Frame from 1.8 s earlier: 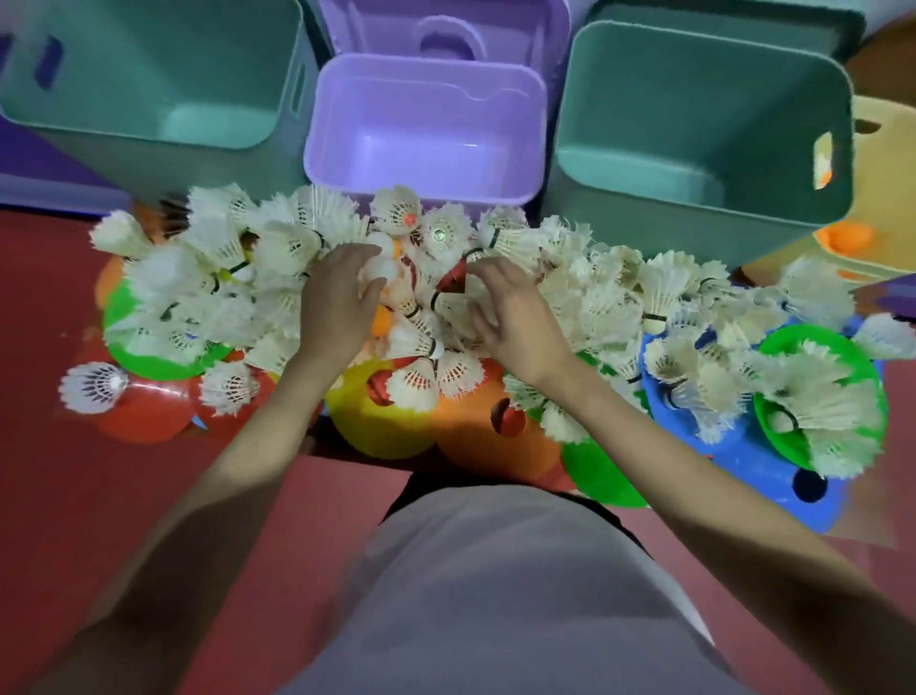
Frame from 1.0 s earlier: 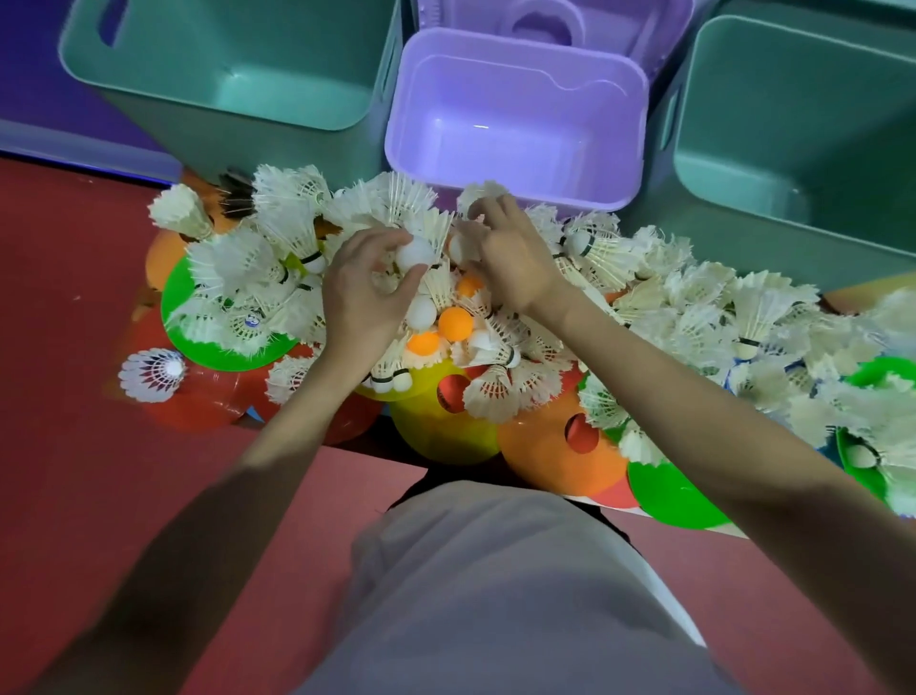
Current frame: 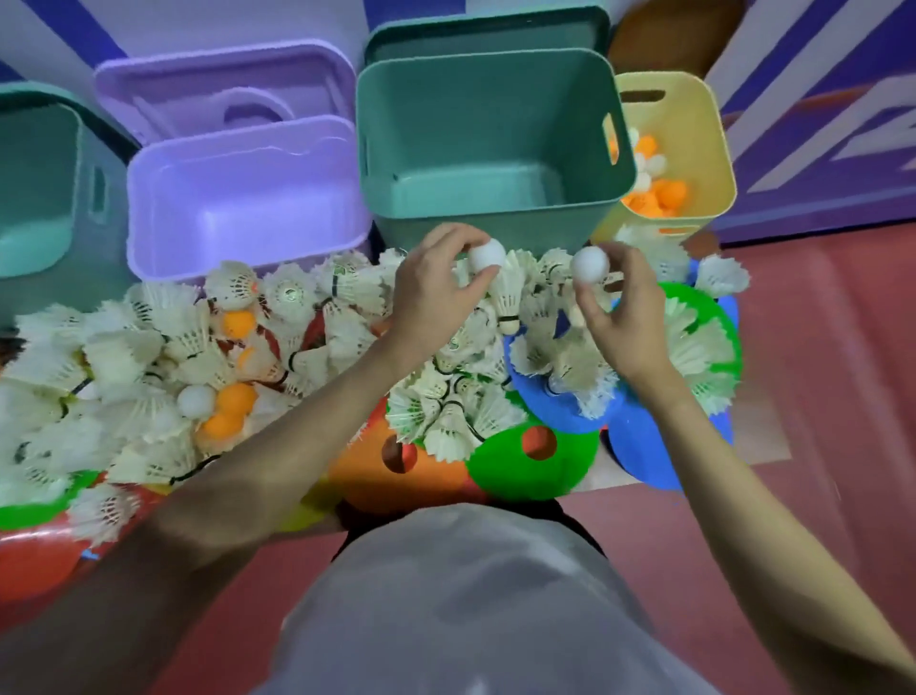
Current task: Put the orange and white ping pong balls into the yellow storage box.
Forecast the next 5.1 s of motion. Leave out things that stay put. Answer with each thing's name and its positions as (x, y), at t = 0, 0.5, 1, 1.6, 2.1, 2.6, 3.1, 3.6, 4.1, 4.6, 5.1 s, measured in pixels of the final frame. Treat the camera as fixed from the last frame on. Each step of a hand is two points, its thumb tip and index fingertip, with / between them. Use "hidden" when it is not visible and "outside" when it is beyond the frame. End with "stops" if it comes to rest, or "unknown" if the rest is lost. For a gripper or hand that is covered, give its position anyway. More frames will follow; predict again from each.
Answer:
white ping pong ball: (487, 257) (669, 159) hidden hidden hidden hidden hidden hidden hidden hidden hidden
white ping pong ball: (590, 264) (720, 154) hidden hidden hidden hidden hidden hidden hidden hidden hidden
orange ping pong ball: (238, 322) (238, 322) (238, 322) (238, 322) (235, 320) (216, 336) (148, 341) (146, 333) (147, 327) (244, 283) (491, 201)
orange ping pong ball with logo: hidden hidden hidden hidden hidden hidden hidden (236, 323) (230, 323) (319, 278) (581, 203)
left hand: (489, 271)/(481, 246) (671, 161)/(675, 130) (502, 253)/(501, 225) (224, 352)/(228, 333) (242, 351)/(252, 335) (215, 350)/(204, 321) (141, 359)/(136, 328) (142, 347)/(135, 315) (147, 340)/(137, 310) (241, 298)/(236, 267) (485, 215)/(492, 187)
right hand: (580, 278)/(599, 252) (715, 163)/(739, 135) (573, 275)/(574, 246) (332, 350)/(322, 316) (303, 368)/(293, 337) (261, 335)/(251, 306) (236, 313)/(248, 316) (255, 317)/(249, 320) (243, 315)/(250, 317) (318, 290)/(324, 259) (582, 215)/(599, 189)

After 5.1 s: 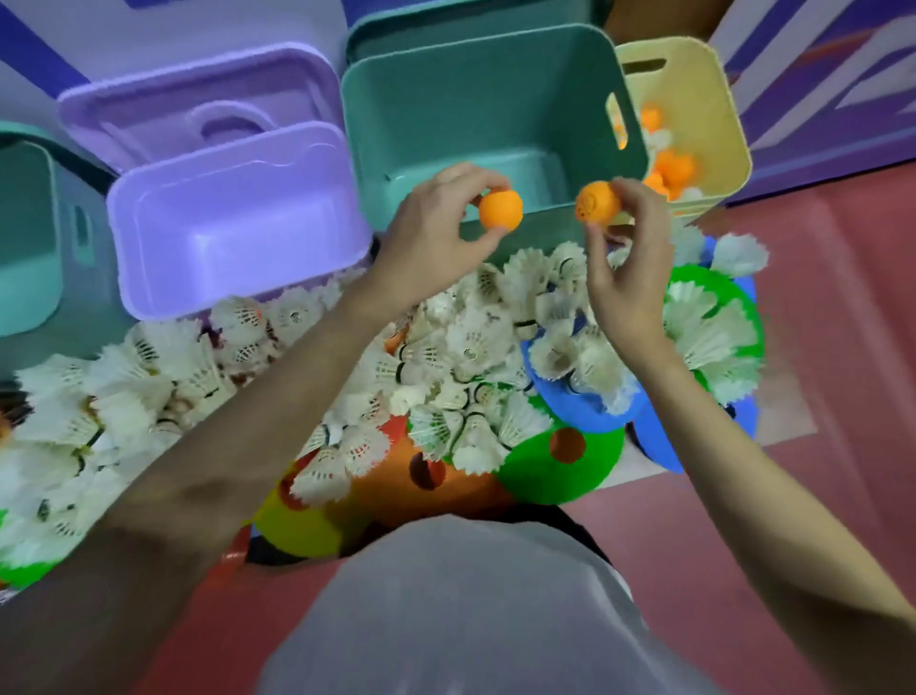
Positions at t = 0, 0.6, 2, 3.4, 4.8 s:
orange ping pong ball: (501, 211) (670, 142) hidden hidden hidden
orange ping pong ball with logo: (597, 203) (710, 153) hidden hidden hidden
white ping pong ball: hidden hidden (220, 439) (643, 188) hidden
orange ping pong ball: hidden hidden (255, 433) (711, 203) hidden
left hand: (498, 228)/(502, 196) (682, 126)/(683, 87) (229, 451)/(210, 428) (641, 205)/(641, 158) (222, 484)/(216, 449)
right hand: (600, 218)/(615, 187) (708, 160)/(720, 136) (258, 451)/(255, 416) (704, 212)/(727, 194) (293, 454)/(279, 424)

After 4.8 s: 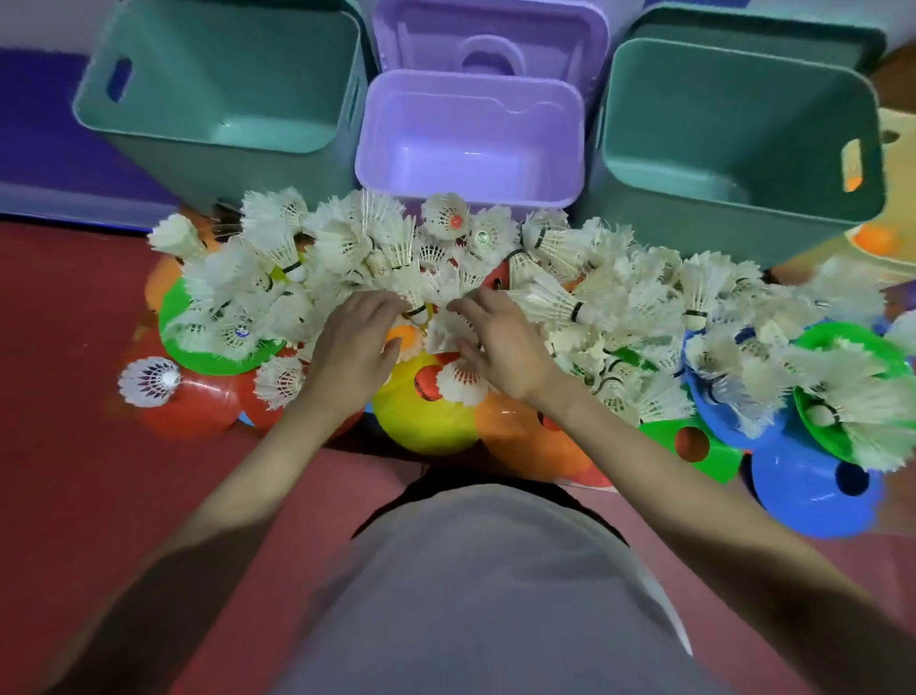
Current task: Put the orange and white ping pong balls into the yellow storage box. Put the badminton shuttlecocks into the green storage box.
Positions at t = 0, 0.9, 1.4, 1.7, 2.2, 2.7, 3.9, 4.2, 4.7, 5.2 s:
orange ping pong ball: (404, 340) (410, 340) (443, 328) (570, 302) (865, 208) hidden hidden hidden hidden hidden
white ping pong ball with logo: hidden hidden (555, 302) (669, 312) outside outside hidden hidden hidden hidden
stack of white shuttlecocks: hidden hidden hidden hidden hidden hidden hidden hidden (271, 332) (347, 333)
left hand: (393, 341)/(403, 308) (382, 330)/(388, 337) (438, 340)/(442, 312) (570, 319)/(572, 287) (874, 219)/(889, 191) (872, 200)/(889, 178) (333, 384)/(340, 362) (294, 350)/(293, 321) (288, 323)/(278, 320) (367, 357)/(332, 304)
right hand: (461, 341)/(456, 312) (444, 315)/(451, 302) (548, 305)/(561, 291) (662, 315)/(678, 303) outside (896, 251)/(907, 242) (427, 380)/(424, 347) (383, 361)/(369, 320) (376, 351)/(377, 350) (444, 301)/(442, 307)

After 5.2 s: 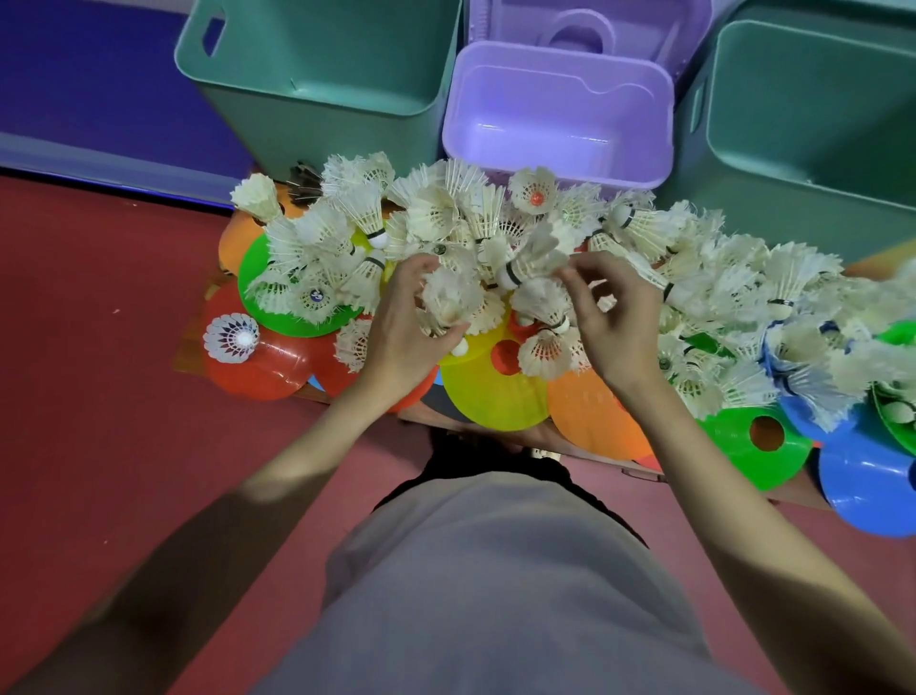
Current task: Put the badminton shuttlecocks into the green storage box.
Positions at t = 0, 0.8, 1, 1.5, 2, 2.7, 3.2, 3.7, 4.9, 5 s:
stack of white shuttlecocks: (449, 297) (457, 290) (432, 283) (412, 272) (429, 261) (403, 251) (400, 239) (416, 200) (623, 164) (672, 150)
left hand: (468, 322)/(437, 267) (479, 320)/(447, 281) (452, 310)/(416, 272) (427, 300)/(391, 261) (433, 297)/(406, 251) (411, 287)/(376, 245) (405, 275)/(372, 229) (412, 250)/(373, 208) (565, 207)/(549, 146) (605, 190)/(601, 123)
right hand: (565, 267)/(559, 273) (485, 305)/(474, 292) (493, 254)/(485, 243) (488, 232)/(491, 251) (473, 237)/(478, 261) (443, 203)/(456, 222) (499, 191)/(494, 198) (499, 145)/(485, 155) (698, 170)/(704, 149) (745, 162)/(752, 142)

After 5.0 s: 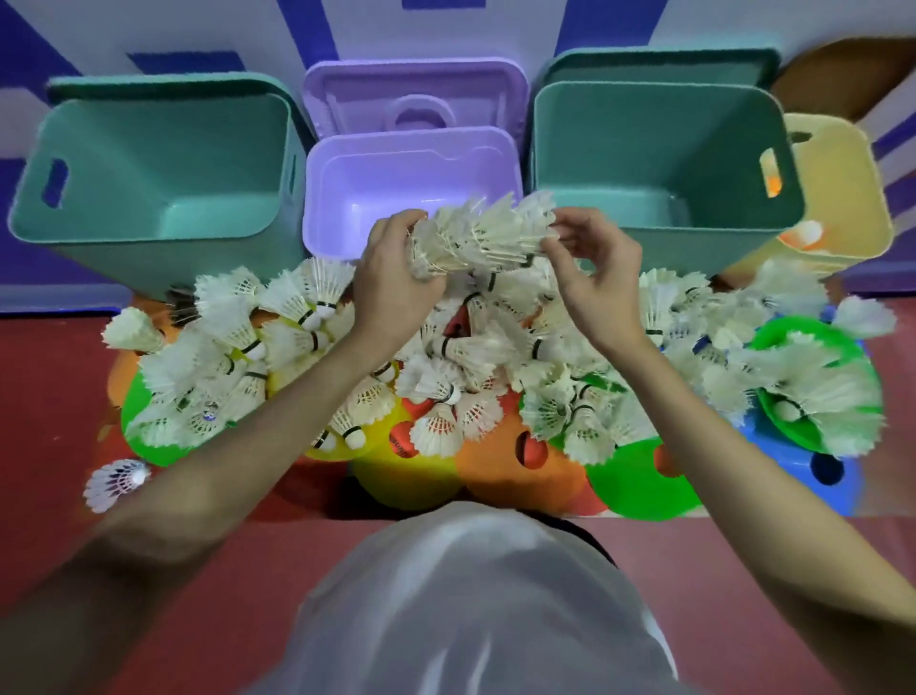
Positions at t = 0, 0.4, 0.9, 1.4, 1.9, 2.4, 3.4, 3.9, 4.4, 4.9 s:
stack of white shuttlecocks: (481, 238) (658, 145) (621, 219) (594, 257) (607, 241) stops
stack of white shuttlecocks: hidden hidden hidden hidden hidden hidden (512, 282) (486, 311) (431, 302) (437, 311)
left hand: (441, 277)/(421, 218) (595, 180)/(593, 121) (594, 233)/(579, 198) (566, 265)/(568, 244) (597, 208)/(589, 196) (535, 272)/(543, 246) (519, 315)/(498, 261) (498, 347)/(475, 301) (442, 341)/(402, 296) (446, 348)/(420, 306)
right hand: (548, 239)/(549, 220) (715, 167)/(721, 152) (670, 223)/(658, 219) (649, 249)/(639, 257) (634, 216)/(629, 208) (662, 275)/(648, 263) (632, 275)/(631, 274) (511, 318)/(510, 288) (503, 379)/(488, 322) (523, 331)/(534, 295)

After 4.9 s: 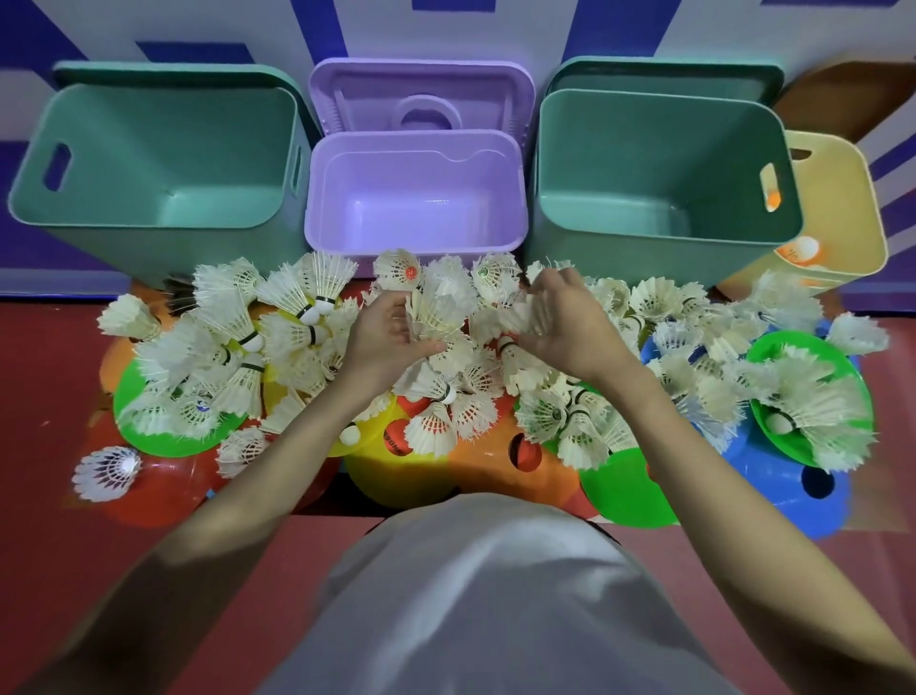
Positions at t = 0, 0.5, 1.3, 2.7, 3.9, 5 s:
stack of white shuttlecocks: (435, 310) (486, 291) (490, 297) (733, 165) (693, 246) (675, 257)
left hand: (443, 347)/(418, 304) (479, 348)/(457, 298) (490, 342)/(473, 271) (676, 209)/(714, 147) (664, 267)/(674, 242) (643, 238)/(642, 241)
right hand: (520, 333)/(532, 298) (515, 289)/(517, 298) (547, 352)/(569, 365) (788, 171)/(773, 172) (742, 215)/(732, 213) (690, 229)/(685, 228)

